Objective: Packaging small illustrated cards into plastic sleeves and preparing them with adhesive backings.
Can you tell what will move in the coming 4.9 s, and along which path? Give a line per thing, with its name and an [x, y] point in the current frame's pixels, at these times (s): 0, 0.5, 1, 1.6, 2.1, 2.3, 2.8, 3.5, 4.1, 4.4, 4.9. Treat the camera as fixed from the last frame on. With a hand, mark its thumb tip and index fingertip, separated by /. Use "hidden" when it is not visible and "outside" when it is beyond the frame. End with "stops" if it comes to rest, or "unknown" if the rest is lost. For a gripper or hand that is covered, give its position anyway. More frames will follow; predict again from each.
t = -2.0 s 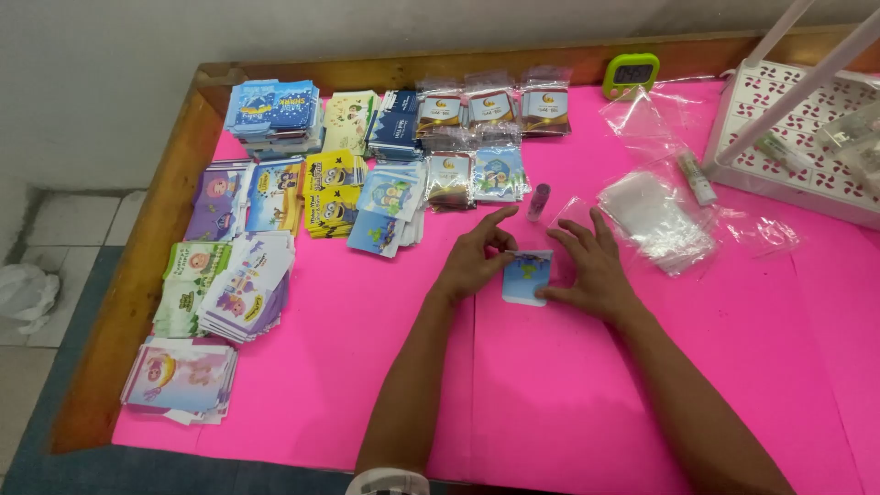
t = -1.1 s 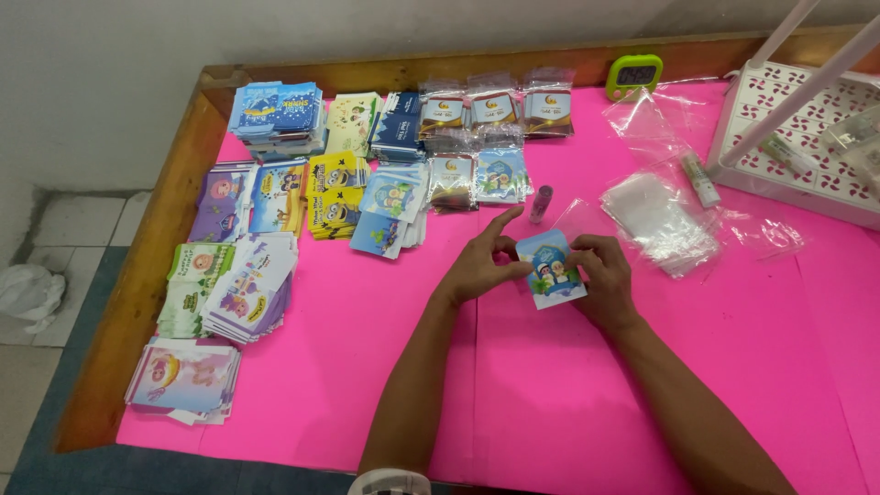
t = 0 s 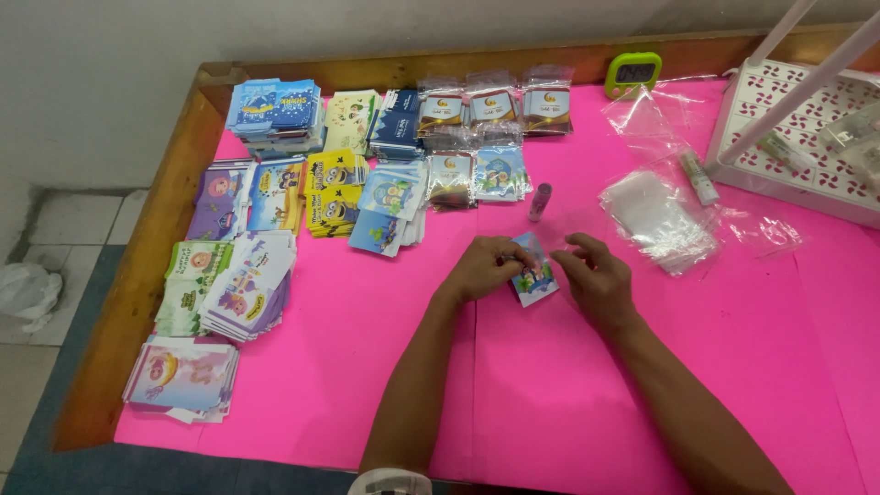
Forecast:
folded blue illustrated card envelope: [531, 271] [528, 264] [531, 269] [529, 261] [525, 254] [513, 236] [517, 236] [515, 248] [516, 253] [518, 259] [517, 262]
clear plastic sleeve: [553, 253] [534, 286] [546, 294] [561, 296] [554, 300] [554, 299] [549, 301] [554, 305] [558, 309] stops
left hand: [518, 268]/[535, 267] [519, 254]/[531, 261] [533, 262]/[532, 266] [528, 258]/[529, 257] [517, 244]/[521, 251] [498, 236]/[507, 234] [508, 240]/[501, 204] [505, 249]/[506, 218] [510, 248]/[511, 214] [512, 255]/[516, 218] [511, 256]/[524, 215]
right hand: [565, 255]/[555, 256] [556, 272]/[548, 266] [556, 262]/[572, 218] [548, 262]/[551, 255] [549, 260]/[550, 256] [546, 267]/[550, 263] stops

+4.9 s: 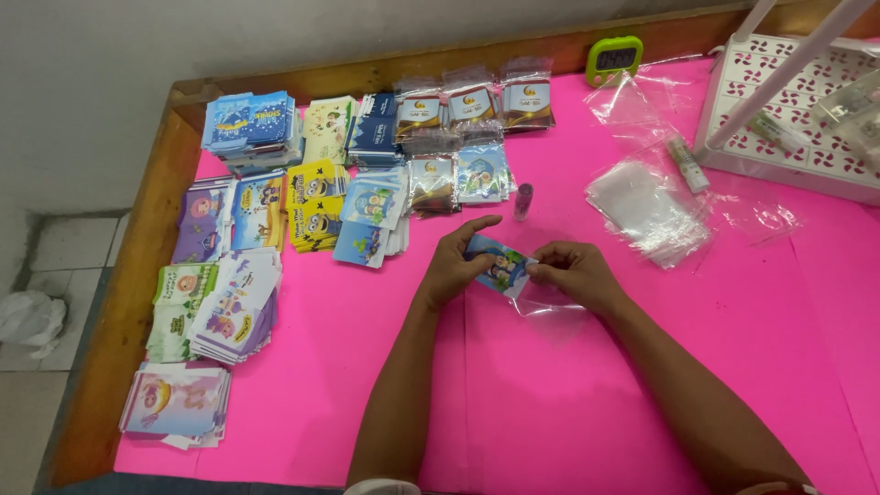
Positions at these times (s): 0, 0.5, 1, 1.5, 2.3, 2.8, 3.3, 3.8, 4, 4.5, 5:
folded blue illustrated card envelope: [499, 265] [504, 260] [518, 242] [518, 245] [526, 264] [531, 272] [520, 274] [522, 271] [523, 273] [528, 280] [523, 267]
clear plastic sleeve: [547, 305] [545, 303] [544, 295] [541, 293] [540, 296] [539, 290] [523, 281] [523, 278] [525, 279] [529, 283] [521, 261]
left hand: [492, 259]/[503, 217] [497, 255]/[495, 206] [494, 246]/[494, 211] [495, 247]/[496, 213] [493, 252]/[505, 234] [511, 259]/[511, 245] [502, 244]/[505, 237] [502, 244]/[506, 236] [508, 250]/[508, 239] [511, 254]/[510, 247] [502, 245]/[504, 235]
right hand: [528, 272]/[529, 261] [533, 263]/[533, 254] [537, 254]/[543, 240] [537, 272]/[539, 230] [538, 270]/[536, 219] [542, 270]/[542, 224] [536, 278]/[536, 219] [537, 283]/[533, 221] [537, 281]/[532, 223] [538, 281]/[532, 225] [532, 280]/[526, 238]

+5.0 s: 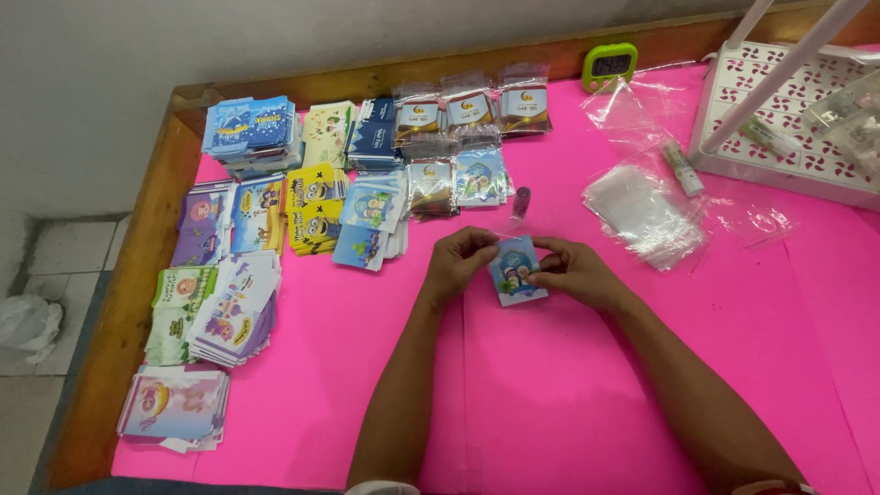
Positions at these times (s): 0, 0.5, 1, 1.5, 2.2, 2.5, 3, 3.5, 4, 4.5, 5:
folded blue illustrated card envelope: [517, 271] [521, 282] [523, 281] [527, 290] [512, 244] [462, 187] [481, 164] stops
clear plastic sleeve: [516, 265] [519, 276] [522, 276] [525, 285] [512, 241] [460, 183] [481, 159] stops
left hand: [497, 249]/[498, 239] [503, 256]/[505, 246] [508, 263]/[509, 245] [513, 266]/[516, 256] [501, 257]/[494, 217] [450, 206]/[425, 173] [465, 183]/[446, 132] [425, 230]/[419, 199] [406, 232]/[381, 207] [396, 232]/[385, 217] [388, 230]/[389, 230]
right hand: [527, 284]/[520, 242] [527, 283]/[519, 249] [529, 280]/[521, 249] [529, 275]/[523, 250] [537, 257]/[536, 241] [535, 257]/[531, 247] [532, 259]/[528, 252] [529, 259]/[523, 252] [527, 258]/[522, 250] [532, 257]/[528, 250] [536, 254]/[531, 246]

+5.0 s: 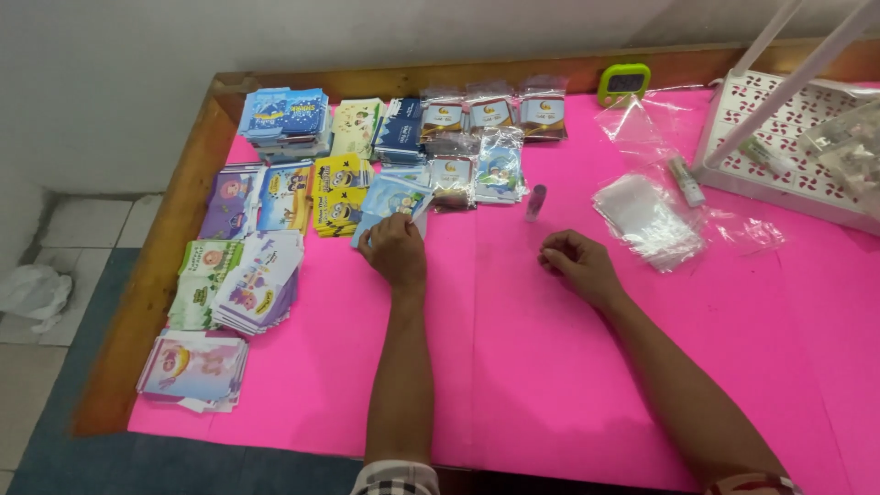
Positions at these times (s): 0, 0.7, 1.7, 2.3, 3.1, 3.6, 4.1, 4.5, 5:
blue illustrated card with white back and flaps: [389, 208] [398, 184] [509, 268] stops
purple glue stick: [535, 202] [535, 202] [536, 205] [541, 211] [537, 220] [517, 222] [509, 223] [520, 223] [533, 222]
left hand: [406, 223]/[408, 224] [407, 211]/[408, 206] [494, 244]/[499, 241] [498, 243]/[500, 238] [521, 265]/[507, 195] [521, 267]/[503, 193] [520, 267]/[506, 195] [521, 267]/[509, 196] [520, 268]/[515, 201]
right hand: [547, 254]/[543, 246] [546, 257]/[543, 245] [529, 213]/[553, 189] [543, 225]/[556, 201] [538, 234]/[555, 201] [516, 237]/[523, 207] [513, 236]/[511, 208] [524, 237]/[523, 209] [537, 236]/[539, 206]

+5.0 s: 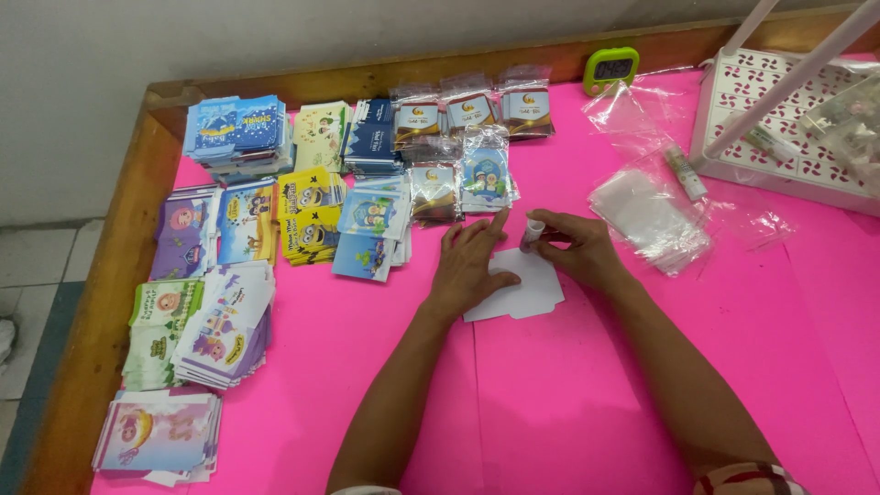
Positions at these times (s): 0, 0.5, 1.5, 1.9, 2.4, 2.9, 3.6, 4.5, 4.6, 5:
purple glue stick: [531, 235] [551, 227] [547, 234] [547, 236] [549, 242] [552, 248] [561, 263] [566, 287] [566, 286] [594, 294]
left hand: [517, 281]/[506, 210] [518, 281]/[518, 235] [513, 274]/[516, 257] [514, 273]/[516, 256] [513, 272]/[516, 255] [514, 273]/[518, 255] [515, 272]/[517, 256] [516, 271]/[517, 256] [515, 272]/[518, 254] [515, 272]/[516, 235]
right hand: [534, 246]/[533, 214] [546, 242]/[555, 202] [540, 249]/[548, 213] [541, 250]/[551, 217] [544, 254]/[552, 222] [546, 263]/[555, 229] [556, 277]/[564, 245] [561, 301]/[572, 268] [560, 300]/[571, 268] [598, 307]/[592, 270]

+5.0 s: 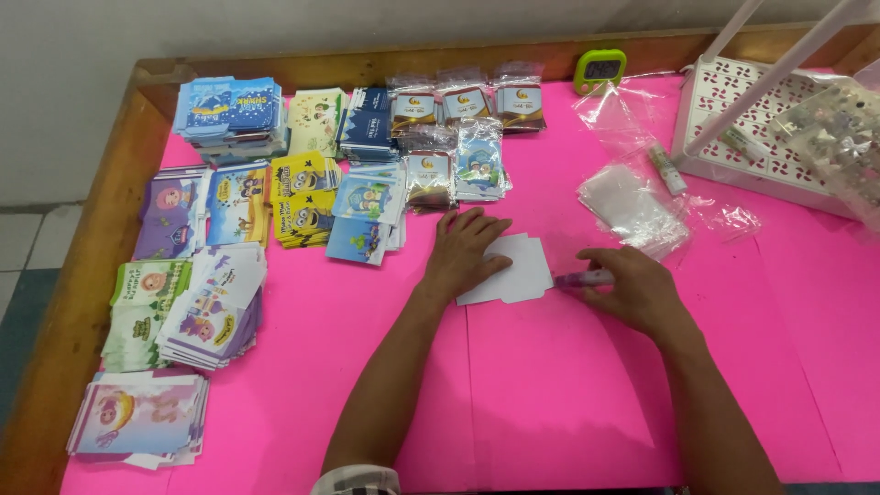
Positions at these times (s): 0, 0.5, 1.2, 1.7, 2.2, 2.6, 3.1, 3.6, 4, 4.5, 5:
purple glue stick: [583, 279] [595, 233] [588, 218] stops
left hand: [507, 260]/[509, 224] [507, 259]/[507, 228] [505, 258]/[507, 236] [507, 247]/[513, 247] [506, 249]/[527, 241] [506, 250]/[526, 241] [507, 249]/[519, 245] [511, 248]/[526, 243] [510, 248]/[527, 240] [510, 247]/[527, 240] [508, 248]/[520, 242]
right hand: [587, 292]/[582, 256] [583, 239]/[599, 226] [580, 228]/[599, 208] [558, 261]/[564, 256] [553, 270]/[554, 255] [549, 271]/[546, 248] [544, 274]/[536, 261] [546, 277]/[535, 271] [540, 277]/[535, 273] [542, 266]/[533, 264] [537, 267]/[539, 266]

